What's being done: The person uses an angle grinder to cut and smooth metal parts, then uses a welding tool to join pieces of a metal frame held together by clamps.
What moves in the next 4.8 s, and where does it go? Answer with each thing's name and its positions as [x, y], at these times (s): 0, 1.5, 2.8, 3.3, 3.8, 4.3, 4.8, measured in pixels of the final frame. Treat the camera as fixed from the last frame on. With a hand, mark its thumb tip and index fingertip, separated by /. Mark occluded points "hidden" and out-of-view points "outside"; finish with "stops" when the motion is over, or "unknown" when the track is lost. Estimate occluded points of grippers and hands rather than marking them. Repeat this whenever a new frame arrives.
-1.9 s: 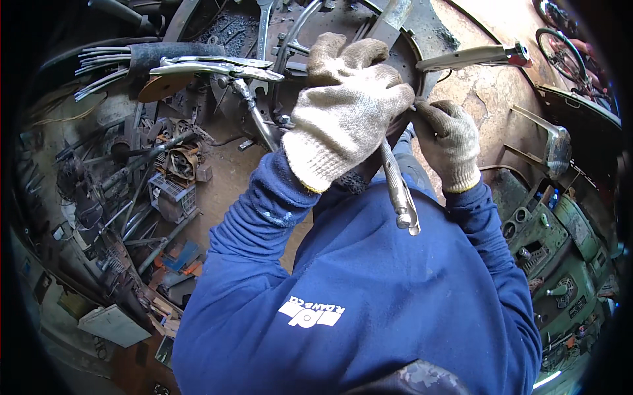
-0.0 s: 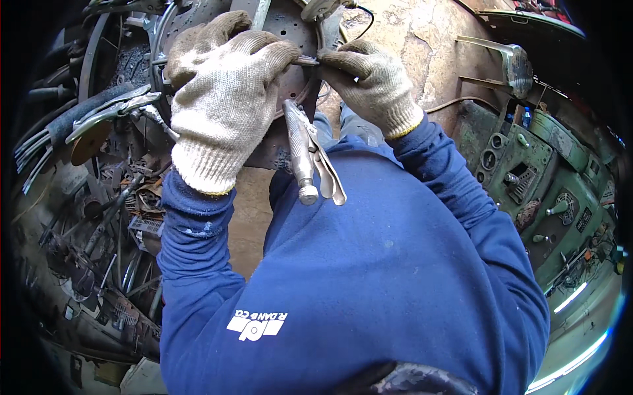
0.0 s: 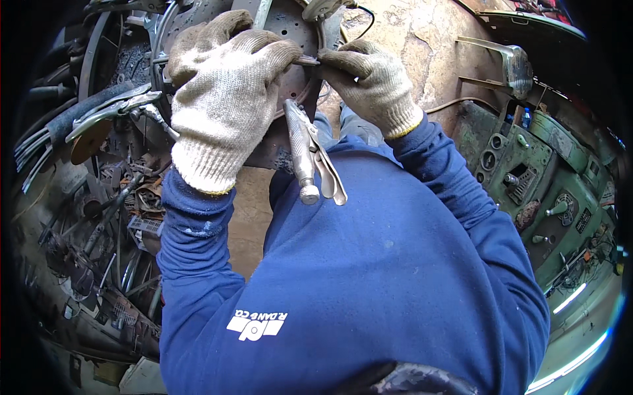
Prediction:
left hand: [270, 72]/[292, 49] [287, 67]/[291, 51] [282, 71]/[295, 52] [282, 71]/[294, 50] [279, 72]/[293, 50] [272, 74]/[294, 52] [276, 75]/[297, 52]
right hand: [322, 73]/[323, 58] [347, 71]/[345, 52] [362, 71]/[363, 56] [321, 72]/[321, 54] [321, 72]/[318, 59] [320, 74]/[317, 59] [374, 79]/[381, 55]

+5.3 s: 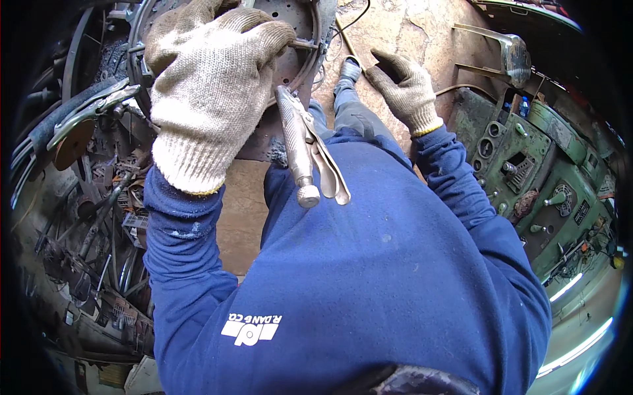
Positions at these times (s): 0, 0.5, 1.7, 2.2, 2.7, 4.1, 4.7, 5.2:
welding electrode holder: hidden hidden hidden hidden hidden [376, 130] [365, 135] [359, 136]
left hand: [271, 54]/[287, 33] [270, 50]/[283, 33] [259, 55]/[259, 45] [266, 53]/[279, 46] [262, 55]/[282, 32] [301, 42]/[297, 30] [259, 46]/[277, 26] [253, 54]/[274, 33]

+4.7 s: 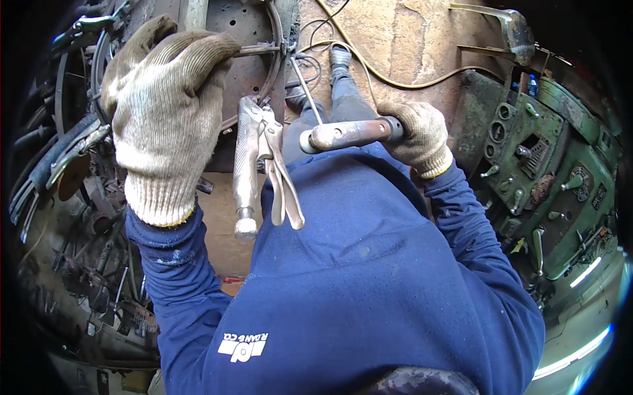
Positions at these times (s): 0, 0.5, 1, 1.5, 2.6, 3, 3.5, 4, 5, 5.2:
welding electrode holder: [358, 132] [351, 134] [347, 129] [347, 126] [348, 124] [349, 123] [375, 97] [392, 75] outside outside
left hand: [213, 62]/[227, 37] [209, 71]/[224, 45] [215, 66]/[228, 46] [215, 66]/[227, 45] [219, 64]/[228, 44] [219, 64]/[228, 45] [216, 65]/[228, 45] [211, 78]/[229, 46] [217, 70]/[230, 44] [219, 67]/[230, 44]
right hand: [379, 133]/[380, 109] [376, 136]/[373, 107] [375, 130]/[372, 105] [373, 127]/[371, 104] [373, 125]/[374, 104] [373, 125]/[374, 103] [375, 123]/[375, 101] [371, 108]/[375, 80] [374, 39]/[381, 25] [376, 36]/[378, 23]

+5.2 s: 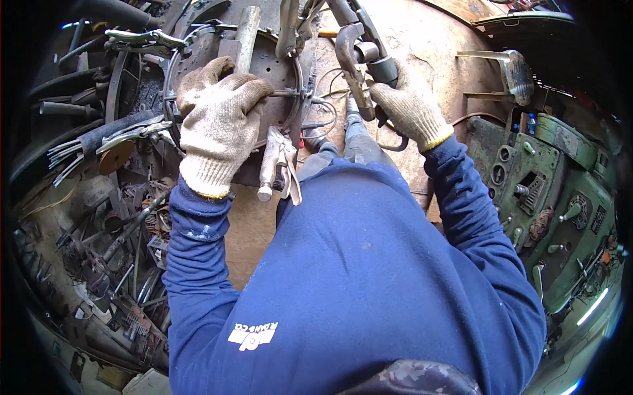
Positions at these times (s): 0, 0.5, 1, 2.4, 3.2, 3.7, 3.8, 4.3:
welding electrode holder: [369, 49] [367, 48] hidden [369, 51] [415, 116] [376, 147] [370, 151] [365, 151]
right hand: [372, 87]/[376, 76] [372, 84]/[378, 73] [371, 85]/[379, 72] [370, 77]/[376, 69] [397, 140]/[401, 126] [369, 165]/[376, 145] [365, 171]/[372, 145] [368, 172]/[368, 143]

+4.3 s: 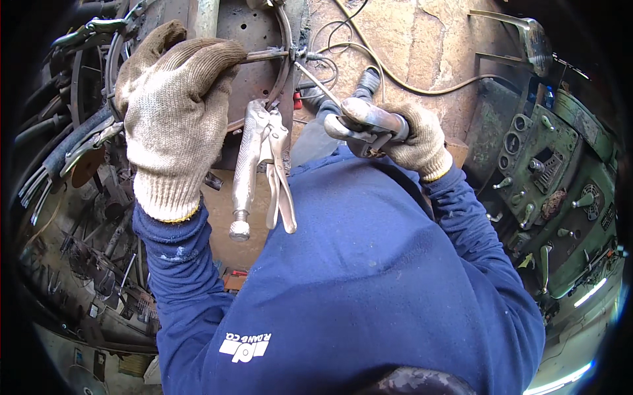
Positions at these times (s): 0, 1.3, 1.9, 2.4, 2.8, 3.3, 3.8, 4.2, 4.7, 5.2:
welding electrode holder: [375, 118] [372, 116] [371, 116] [372, 116] [372, 115] [368, 112] [363, 110] [363, 110] [361, 112] [371, 113]
right hand: [379, 144]/[379, 110] [378, 138]/[379, 108] [377, 140]/[378, 108] [376, 141]/[378, 108] [377, 139]/[379, 108] [376, 137]/[377, 105] [373, 133]/[375, 102] [373, 133]/[374, 102] [366, 137]/[373, 105] [370, 139]/[377, 106]

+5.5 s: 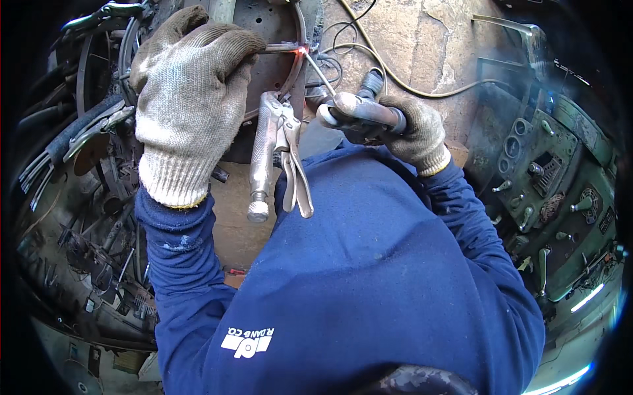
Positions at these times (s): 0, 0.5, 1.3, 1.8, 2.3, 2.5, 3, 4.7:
welding electrode holder: [370, 112] [366, 110] [390, 105] [424, 93] [443, 86] [449, 80] hidden hidden
curved double metal rod: [278, 47] [276, 48] [279, 48] [276, 52] [278, 52] [281, 51] [287, 47] [196, 69]
left hand: [239, 61]/[253, 39] [236, 59]/[252, 39] [243, 58]/[258, 40] [238, 57]/[256, 36] [248, 52]/[258, 42] [252, 53]/[262, 44] [257, 49]/[269, 37] [176, 117]/[171, 111]
right hand: [375, 134]/[381, 100] [376, 130]/[379, 100] [391, 109]/[372, 98] [409, 120]/[418, 100] [425, 113]/[432, 102] [428, 109]/[436, 97] unknown

